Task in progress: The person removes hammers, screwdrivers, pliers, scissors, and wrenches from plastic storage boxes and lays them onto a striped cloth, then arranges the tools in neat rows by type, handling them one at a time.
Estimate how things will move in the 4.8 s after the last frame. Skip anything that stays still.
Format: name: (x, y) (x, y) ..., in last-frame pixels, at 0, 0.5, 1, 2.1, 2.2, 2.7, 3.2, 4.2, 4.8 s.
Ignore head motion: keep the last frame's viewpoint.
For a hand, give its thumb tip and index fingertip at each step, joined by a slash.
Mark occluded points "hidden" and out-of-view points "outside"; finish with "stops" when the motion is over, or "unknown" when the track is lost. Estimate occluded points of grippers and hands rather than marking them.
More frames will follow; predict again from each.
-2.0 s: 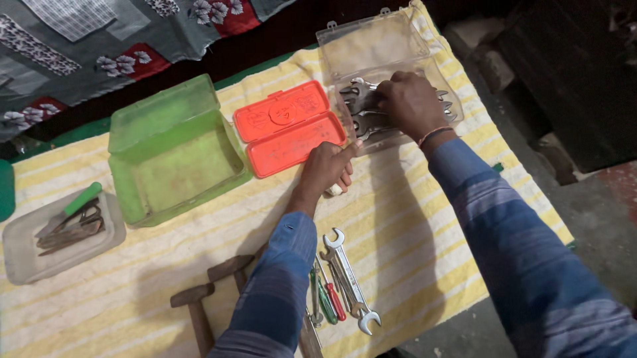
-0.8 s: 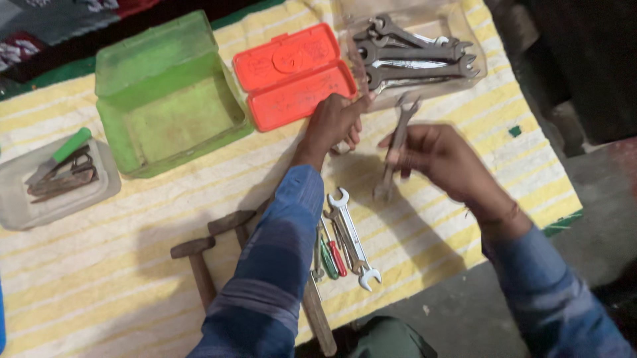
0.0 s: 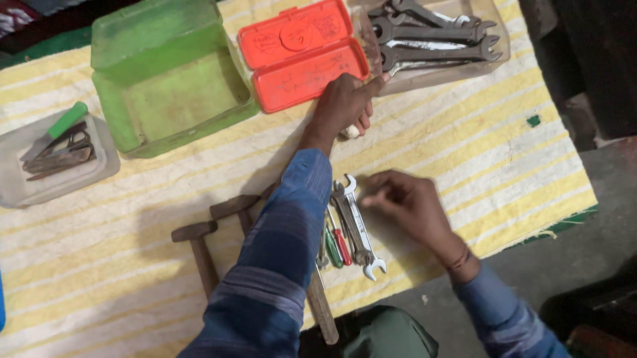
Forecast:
slim gray wrench: (423, 14) (423, 14) (441, 18) (411, 163) (391, 203) (373, 223) stops
small chrome wrench: hidden hidden hidden (431, 16) (431, 16) (431, 16) (431, 16) (440, 7) (401, 179)
right hand: (370, 197)/(369, 181) (456, 12)/(452, 5) (445, 17)/(442, 13) (412, 156)/(408, 151) (394, 193)/(387, 186) (375, 220)/(381, 215) (445, 27)/(450, 20) (431, 3)/(433, 2) (404, 183)/(401, 176)

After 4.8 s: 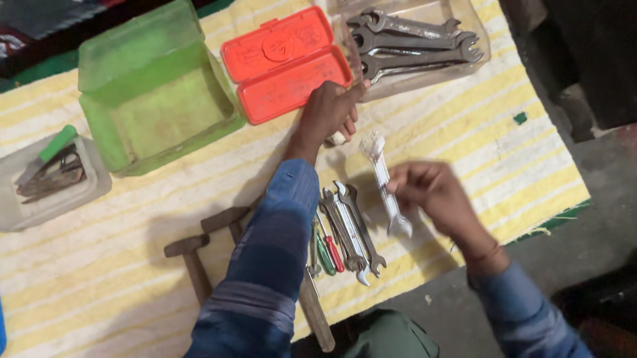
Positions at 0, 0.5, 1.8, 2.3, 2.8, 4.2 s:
small chrome wrench: (385, 184) (359, 230) stops
long dark wrench: (410, 42) (410, 42) outside (464, 65) (385, 212) (378, 216)
right hand: (388, 188)/(385, 181) (360, 228)/(372, 230) (429, 4)/outside (462, 81)/(457, 57) (387, 208)/(380, 189) (415, 58)/(411, 46)

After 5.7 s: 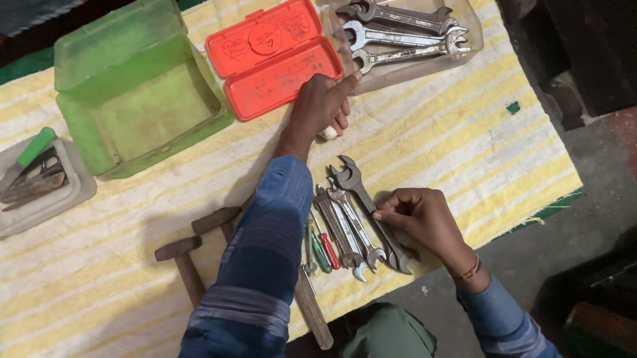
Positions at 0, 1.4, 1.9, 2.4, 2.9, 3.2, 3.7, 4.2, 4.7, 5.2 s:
medium steel wrench: (403, 17) (406, 13) (409, 5) (400, 208) stops
medium dark wrench: hidden hidden hidden (401, 12) (401, 12) (401, 12) (398, 11) outside (425, 130) (401, 212)
right hand: (379, 217)/(383, 214) (403, 17)/(408, 7) (403, 4)/outside (398, 202)/(393, 190) (393, 201)/(404, 198) (403, 153)/(406, 146) (405, 16)/(406, 9) (396, 3)/outside (426, 129)/(423, 133) (405, 213)/(406, 210)

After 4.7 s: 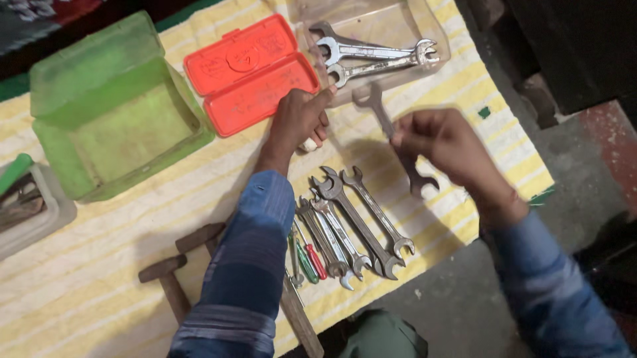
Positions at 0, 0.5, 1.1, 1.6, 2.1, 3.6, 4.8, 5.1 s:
medium dark wrench: (396, 139) (382, 218) stops
long worn chrome wrench: (381, 67) (381, 67) (381, 67) (372, 67) (375, 47) (404, 210) stops
large chrome wrench: (376, 52) (376, 52) (376, 52) (376, 52) (376, 52) (376, 52) (392, 35) (415, 45)
right hand: (398, 138)/(396, 142) (386, 219)/(387, 216) (395, 117)/(395, 108) (365, 62)/(368, 47) (368, 48)/(369, 48) (402, 167)/(406, 166) (380, 33)/(383, 30) (407, 57)/(414, 64)

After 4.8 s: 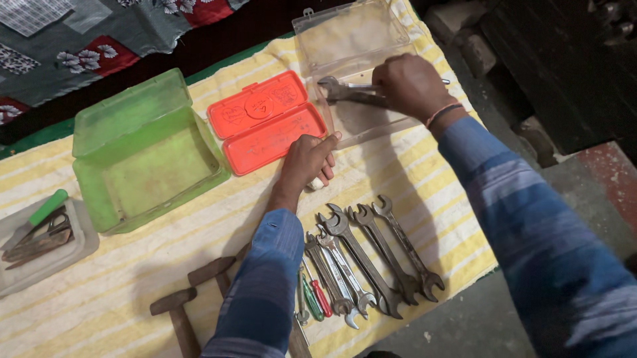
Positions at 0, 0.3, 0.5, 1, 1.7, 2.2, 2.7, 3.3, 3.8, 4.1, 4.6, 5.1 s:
large chrome wrench: (386, 92) (403, 105) (415, 201) (415, 245) (405, 242) (405, 242) (405, 242) (405, 242) (405, 242) (405, 242) hidden hidden
large gray wrench: (366, 93) (366, 93) (366, 93) (366, 93) (365, 99) (368, 100) (368, 66) (420, 235) (402, 252) (395, 241) stops
left hand: (337, 134)/(329, 164) (335, 137)/(329, 167) (336, 138)/(330, 168) (334, 140)/(327, 170) (332, 136)/(325, 166) (335, 135)/(327, 165) (338, 133)/(329, 164) (336, 139)/(327, 169) (337, 140)/(328, 171) (333, 141)/(328, 166) (173, 284)/(173, 275) outside/(10, 327)
right hand: (377, 88)/(379, 86) (401, 110)/(407, 116) (415, 194)/(408, 184) (412, 242)/(415, 232) (373, 103)/(373, 88) (384, 96)/(384, 91) (382, 68)/(381, 64) (427, 252)/(422, 240) (407, 267)/(419, 257) (402, 255)/(411, 238) (264, 268)/(257, 252) (10, 277)/(1, 267)

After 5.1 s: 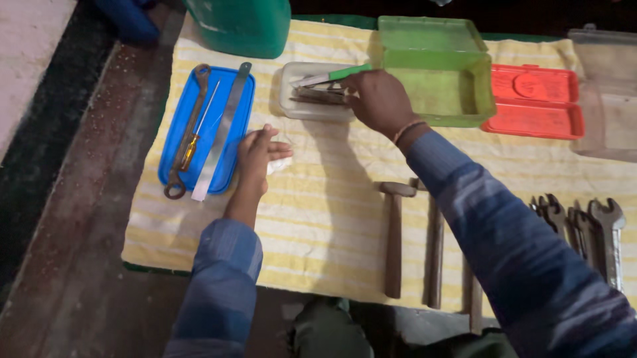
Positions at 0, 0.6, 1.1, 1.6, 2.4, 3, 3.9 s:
green-handled knife: (330, 77) (326, 77) (365, 147) (357, 238) (359, 225) stops
short rusty chisel: (320, 94) (320, 94) (320, 94) (320, 94) (320, 94) (318, 84) (347, 222)
left hand: (268, 129)/(276, 137) (278, 101)/(288, 128) (280, 101)/(292, 127) (286, 111)/(295, 136) (287, 102)/(297, 128) stops
right hand: (348, 99)/(345, 89) (338, 73)/(338, 73) (366, 162)/(365, 161) (356, 252)/(364, 227) (331, 88)/(329, 78) (314, 85)/(320, 80) (340, 224)/(350, 186)

